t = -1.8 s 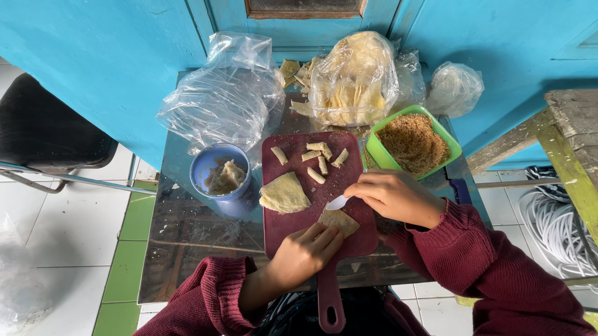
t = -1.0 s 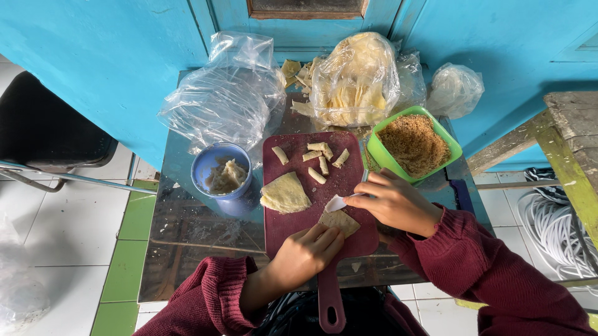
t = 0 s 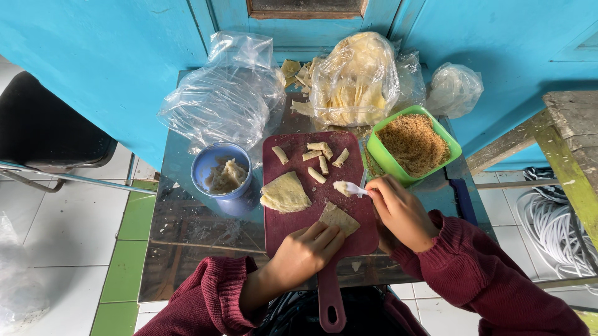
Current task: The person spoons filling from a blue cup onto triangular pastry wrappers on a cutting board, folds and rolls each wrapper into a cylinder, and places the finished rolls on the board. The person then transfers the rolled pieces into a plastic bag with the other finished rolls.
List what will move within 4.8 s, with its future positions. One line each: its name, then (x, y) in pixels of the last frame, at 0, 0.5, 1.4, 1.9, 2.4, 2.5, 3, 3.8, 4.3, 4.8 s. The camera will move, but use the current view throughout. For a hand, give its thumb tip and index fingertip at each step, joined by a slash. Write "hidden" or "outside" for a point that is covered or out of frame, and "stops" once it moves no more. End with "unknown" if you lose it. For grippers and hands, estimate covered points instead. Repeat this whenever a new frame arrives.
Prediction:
left hand: (328, 250)/(340, 232) (332, 245)/(335, 233) (319, 236)/(307, 228) (321, 229)/(311, 233) (330, 237)/(317, 219) (331, 240)/(317, 219) (334, 241)/(323, 219) (324, 256)/(334, 235) (320, 259)/(331, 239) (319, 258)/(328, 240)
right hand: (370, 194)/(370, 188) (404, 156)/(399, 145) (387, 164)/(389, 162) (337, 239)/(331, 226) (339, 234)/(333, 227) (337, 231)/(331, 225) (354, 233)/(362, 224) (350, 236)/(342, 227) (346, 241)/(335, 230) (342, 240)/(334, 231)

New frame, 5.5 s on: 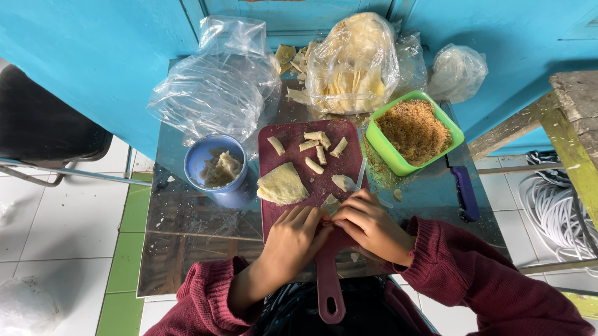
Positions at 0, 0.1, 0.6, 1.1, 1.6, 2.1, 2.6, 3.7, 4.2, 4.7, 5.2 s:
white plastic spoon: (350, 185) (350, 185) (350, 185) (350, 185) (350, 185) (350, 185) hidden (351, 185) (342, 184) (347, 188) (332, 203)
triangular pastry wrapper: (330, 206) (331, 205) (331, 207) (332, 203) (331, 200) (327, 198) (325, 190) (327, 118) stops
triangular pastry wrapper: hidden hidden hidden hidden hidden hidden (291, 181) (331, 224) (328, 229) stops
left hand: (330, 229)/(322, 219) (328, 220)/(324, 215) (326, 231)/(325, 219) (320, 224)/(327, 213) (318, 223)/(326, 207) (307, 200)/(310, 174) (283, 181)/(275, 163) (322, 222)/(319, 210) (314, 226)/(317, 210) (317, 225)/(314, 210) (313, 240)/(313, 225)
right hand: (338, 225)/(337, 221) (337, 225)/(338, 220) (343, 232)/(340, 221) (343, 221)/(341, 213) (343, 218)/(338, 207) (346, 212)/(334, 193) (344, 195)/(334, 179) (372, 190)/(369, 183) (360, 183)/(358, 179) (363, 190)/(349, 180) (352, 205)/(340, 201)

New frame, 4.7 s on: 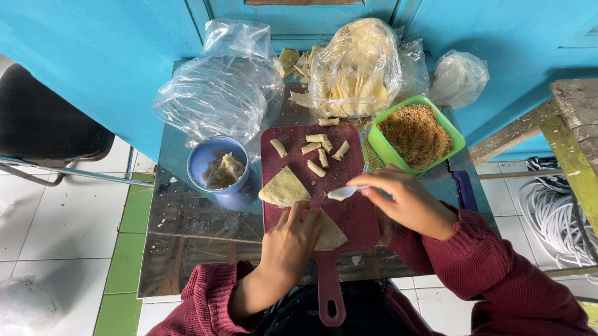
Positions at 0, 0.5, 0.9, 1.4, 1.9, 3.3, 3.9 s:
white plastic spoon: (349, 191) (333, 206) (332, 198) (331, 195) (348, 187) (356, 189) (356, 189)
triangular pastry wrapper: (329, 231) (329, 233) (328, 231) (328, 231) (328, 230) (320, 221) (319, 228)
left hand: (318, 228)/(315, 213) (314, 243)/(314, 228) (308, 245)/(315, 227) (308, 246)/(315, 227) (317, 244)/(306, 223) (322, 244)/(307, 229) (322, 244)/(307, 225)
right hand: (364, 193)/(350, 183) (353, 208)/(342, 204) (359, 203)/(342, 198) (353, 202)/(340, 196) (363, 190)/(371, 188) (325, 242)/(319, 234) (328, 240)/(324, 232)

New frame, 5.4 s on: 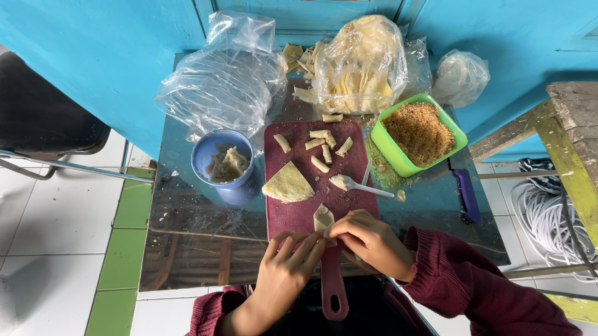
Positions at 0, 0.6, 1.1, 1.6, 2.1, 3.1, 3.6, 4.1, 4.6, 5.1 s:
triangular pastry wrapper: (324, 223) (321, 219) (321, 216) (321, 216) (321, 214) (322, 206) (315, 205) (317, 206) (318, 134) (318, 134)
left hand: (310, 259)/(320, 238) (308, 256)/(320, 237) (321, 233)/(316, 228) (318, 243)/(316, 228) (308, 240)/(318, 220) (312, 223)/(314, 201) (275, 197)/(276, 169) (275, 192)/(279, 175) (270, 193)/(274, 175) (302, 188)/(291, 182)
right hand: (340, 238)/(333, 233) (331, 249)/(327, 236) (330, 235)/(331, 229) (330, 241)/(328, 231) (337, 234)/(330, 223) (336, 220)/(327, 207) (333, 216)/(320, 198) (327, 210)/(322, 200) (362, 189)/(364, 178) (367, 190)/(364, 186)

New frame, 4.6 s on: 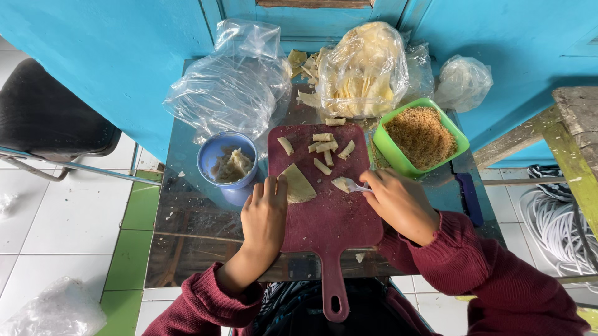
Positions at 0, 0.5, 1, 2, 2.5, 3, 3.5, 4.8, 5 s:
white plastic spoon: (353, 187) (356, 182) (359, 178) (363, 169) (358, 177) (351, 188) (350, 183) (354, 177) (356, 179)
triangular pastry wrapper: (297, 185) (306, 185) (299, 184) (336, 205) stops
left hand: (274, 195)/(278, 177) (306, 190)/(295, 184) (291, 183)/(283, 182) (327, 217)/(316, 192) (328, 224)/(329, 215) (321, 231)/(333, 214) (320, 232)/(333, 214) (329, 235)/(342, 216) (329, 235)/(342, 217)
right hand: (365, 192)/(367, 182) (371, 194)/(368, 190) (373, 189)/(367, 186) (385, 177)/(372, 169) (387, 186)/(366, 177) (373, 188)/(358, 181) (373, 190)/(355, 184) (381, 192)/(364, 183) (376, 188)/(376, 183)

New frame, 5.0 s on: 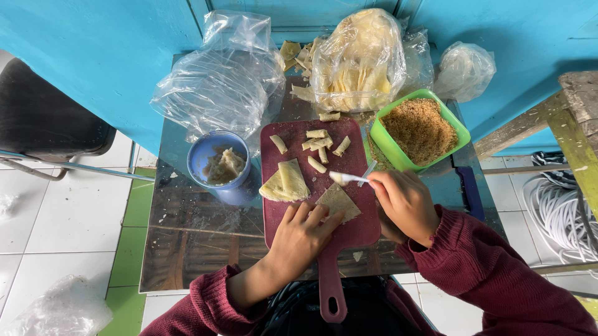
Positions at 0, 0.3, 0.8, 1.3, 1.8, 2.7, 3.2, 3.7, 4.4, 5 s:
left hand: (328, 231)/(340, 212) (325, 231)/(338, 213) (318, 216)/(310, 199) (318, 216)/(319, 210) (327, 220)/(317, 202) (328, 218)/(321, 206) (332, 220)/(323, 205) (326, 231)/(334, 214) (320, 233)/(329, 216) (334, 224)/(322, 212)
right hand: (374, 182)/(374, 178) (371, 187)/(374, 185) (414, 159)/(420, 151) (414, 154)/(415, 151) (372, 172)/(375, 171) (340, 213)/(336, 207) (357, 207)/(361, 198) (347, 207)/(349, 202) (338, 213)/(337, 206) (342, 213)/(339, 208)

